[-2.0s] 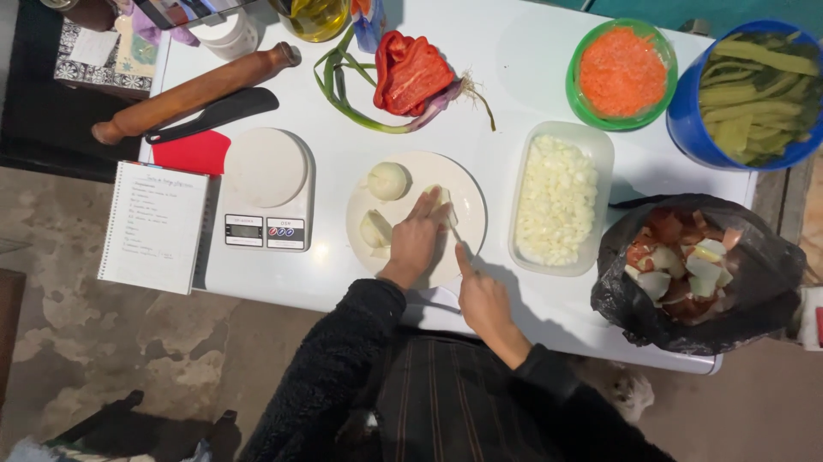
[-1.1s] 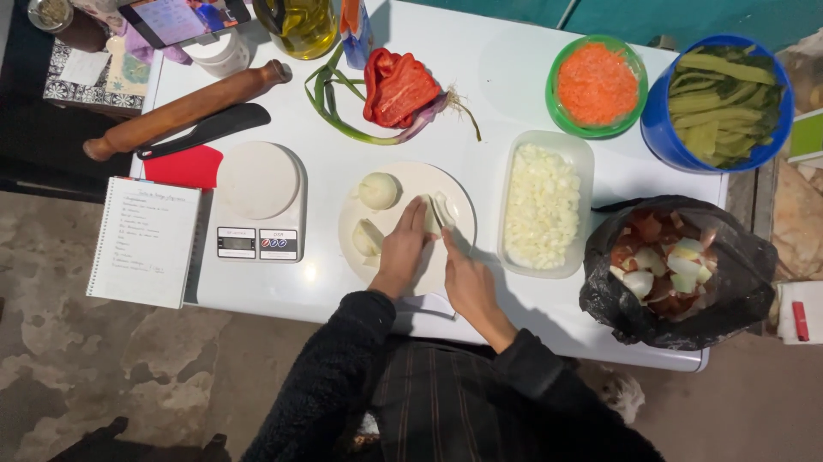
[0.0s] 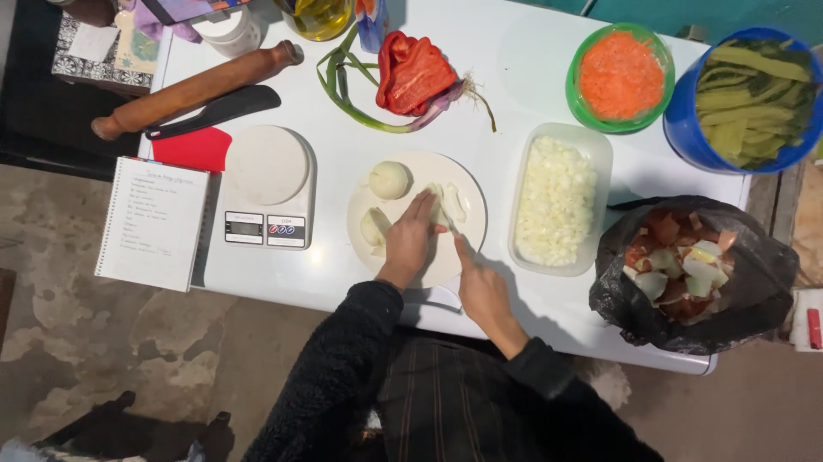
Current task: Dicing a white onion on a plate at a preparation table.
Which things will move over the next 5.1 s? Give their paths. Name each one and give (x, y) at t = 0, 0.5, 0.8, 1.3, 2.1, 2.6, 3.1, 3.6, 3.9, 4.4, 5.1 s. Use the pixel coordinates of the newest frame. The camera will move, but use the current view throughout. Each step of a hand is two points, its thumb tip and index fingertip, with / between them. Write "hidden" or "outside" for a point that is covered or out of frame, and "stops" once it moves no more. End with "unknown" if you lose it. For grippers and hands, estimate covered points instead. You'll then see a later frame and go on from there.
blue-handled kitchen knife: (453, 228) (452, 227) (441, 210) (435, 201) (443, 226) (435, 213) (443, 229) (439, 224) (433, 217) (433, 213) (433, 226)
left hand: (442, 226)/(431, 195) (443, 230)/(424, 196) (443, 229)/(425, 196) (432, 225)/(426, 198) (437, 232)/(420, 199) (435, 229)/(422, 200) stops
right hand: (467, 273)/(461, 235) (464, 266)/(459, 234) (451, 248)/(447, 216) (448, 236)/(441, 203) (456, 266)/(450, 235) (447, 246)/(440, 215) (462, 274)/(452, 237) (455, 267)/(450, 235) (445, 252)/(438, 220) (451, 251)/(439, 214) (451, 262)/(442, 231)

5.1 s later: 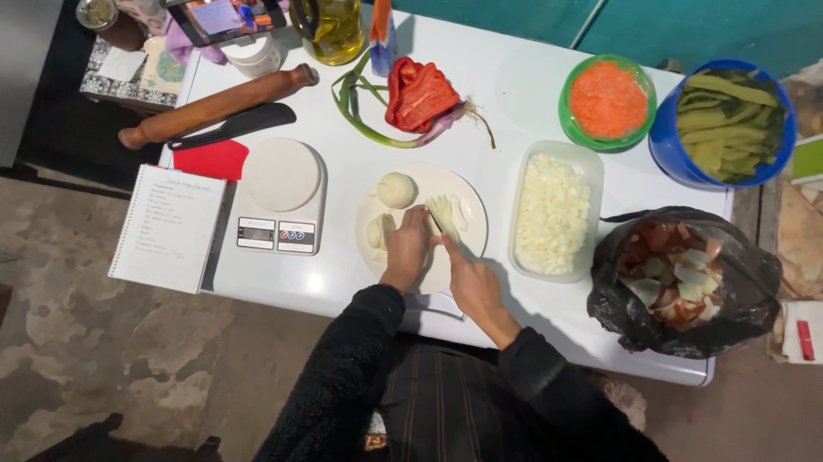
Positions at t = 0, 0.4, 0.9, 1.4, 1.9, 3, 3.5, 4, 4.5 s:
blue-handled kitchen knife: (438, 228) (435, 218) (442, 231) (454, 250) (482, 266) (491, 216) (484, 254) (473, 214) (472, 207)
left hand: (441, 238)/(425, 211) (434, 237)/(427, 212) (435, 235)/(425, 215) (443, 237)/(423, 211) (446, 226)/(464, 221) (451, 233)/(439, 197) (449, 231)/(437, 197) (457, 220)/(454, 198) (449, 215)/(453, 196)
right hand: (455, 263)/(447, 233) (450, 249)/(439, 218) (460, 265)/(450, 235) (479, 293)/(461, 254) (494, 304)/(490, 272) (488, 239)/(498, 228) (479, 288)/(501, 273) (481, 253)/(478, 223) (483, 245)/(479, 214)

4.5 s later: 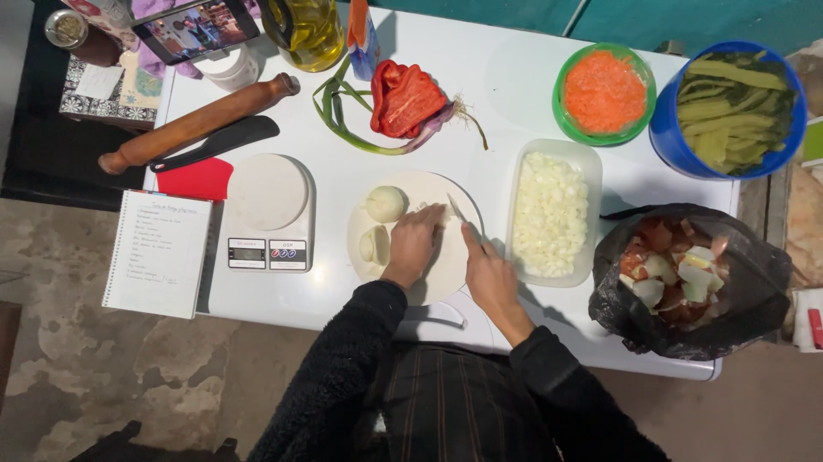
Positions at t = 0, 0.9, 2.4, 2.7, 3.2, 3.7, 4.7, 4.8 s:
blue-handled kitchen knife: (460, 217) (453, 218) (466, 244) (474, 247) (452, 232) (445, 227) (444, 231) (440, 226)
left hand: (437, 226)/(441, 207) (438, 224)/(439, 205) (436, 236)/(448, 223) (433, 235)/(436, 227) (435, 230)/(432, 212) (436, 229)/(431, 231) stops
right hand: (474, 255)/(468, 224) (466, 259)/(460, 225) (479, 284)/(473, 252) (487, 288)/(481, 256) (464, 270)/(459, 239) (462, 265)/(453, 233) stops

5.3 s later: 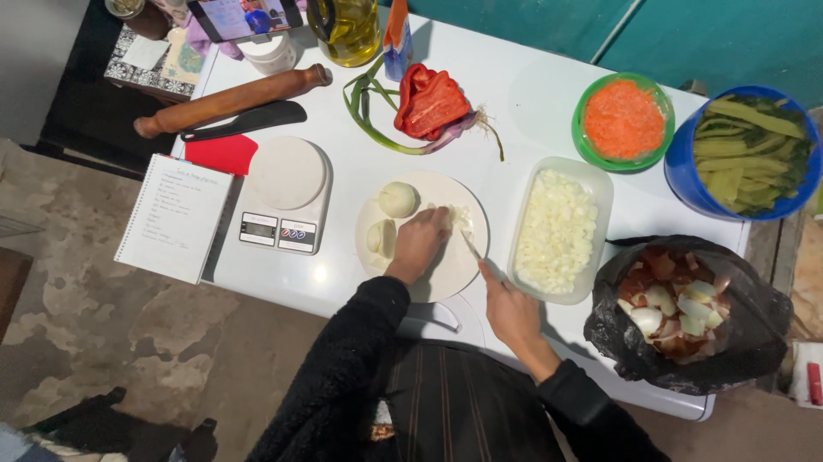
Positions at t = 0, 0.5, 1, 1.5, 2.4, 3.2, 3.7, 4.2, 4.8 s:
blue-handled kitchen knife: (473, 250) (456, 238) (446, 225) (457, 241) (458, 244) (449, 239) (447, 241) (434, 226) (460, 242)
left hand: (446, 234)/(445, 213) (440, 240)/(438, 222) (442, 235)/(440, 226) (443, 240)/(432, 215) (440, 240)/(432, 216) (437, 237)/(435, 227) (436, 240)/(430, 226) (433, 239)/(431, 233) (448, 247)/(442, 225)
right hand: (496, 292)/(483, 260) (471, 274)/(464, 243) (464, 264)/(453, 230) (471, 275)/(465, 245) (476, 282)/(469, 252) (469, 279)/(456, 244) (463, 280)/(454, 248) (453, 264)/(441, 229) (471, 280)/(465, 248)

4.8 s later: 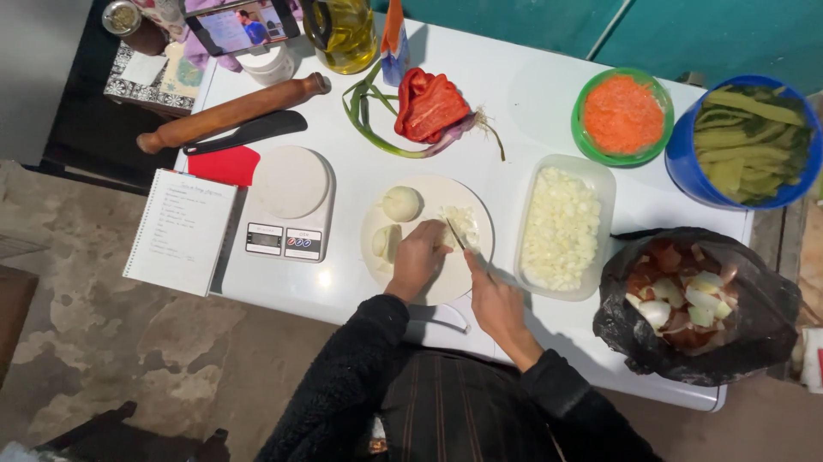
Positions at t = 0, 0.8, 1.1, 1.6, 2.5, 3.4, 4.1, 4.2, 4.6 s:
blue-handled kitchen knife: (462, 243) (456, 248) (453, 244) (458, 251) (458, 253) (440, 236) (452, 237) (446, 244) (461, 258)
white onion piece: hidden hidden hidden hidden hidden hidden (425, 266) (425, 265) (436, 248)
left hand: (450, 248)/(443, 226) (444, 241)/(441, 241) (438, 240)/(439, 241) (445, 239)/(436, 241) (440, 242)/(437, 238) (434, 240)/(435, 239) (410, 267)/(424, 247) (410, 272)/(432, 254) (445, 269)/(432, 232)
right hand: (475, 280)/(467, 249) (478, 289)/(463, 252) (475, 284)/(463, 249) (480, 291)/(465, 257) (485, 289)/(468, 258) (466, 276)/(448, 244) (470, 268)/(457, 245) (466, 271)/(457, 245) (481, 286)/(473, 261)

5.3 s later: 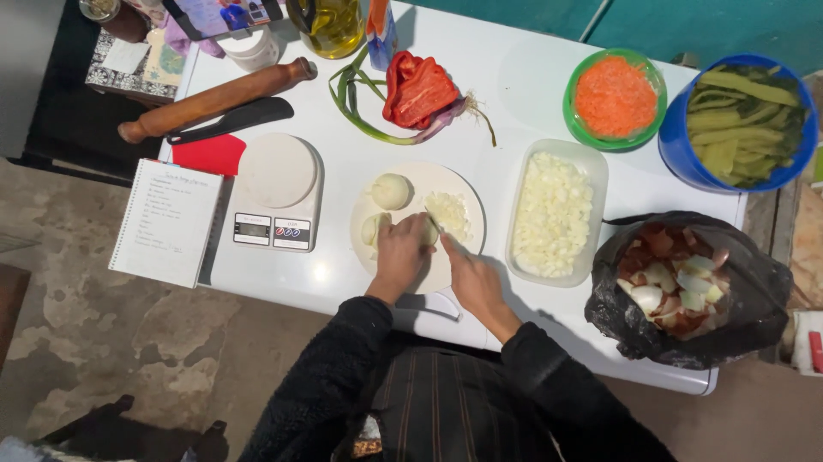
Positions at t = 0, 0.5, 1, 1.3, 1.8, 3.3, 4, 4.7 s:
blue-handled kitchen knife: (438, 228) (447, 243) (436, 234) (453, 249) (431, 233) (426, 239) (434, 248) (426, 241)
left hand: (432, 249)/(426, 214) (427, 244)/(430, 203) (429, 244)/(433, 218) (428, 242)/(433, 220) (424, 246)/(416, 212) (423, 246)/(411, 225) stops
right hand: (456, 263)/(445, 232) (467, 281)/(456, 251) (455, 273)/(439, 236) (473, 292)/(462, 261) (453, 276)/(438, 239) (449, 281)/(433, 243) (459, 296)/(445, 260) (452, 282)/(433, 245)

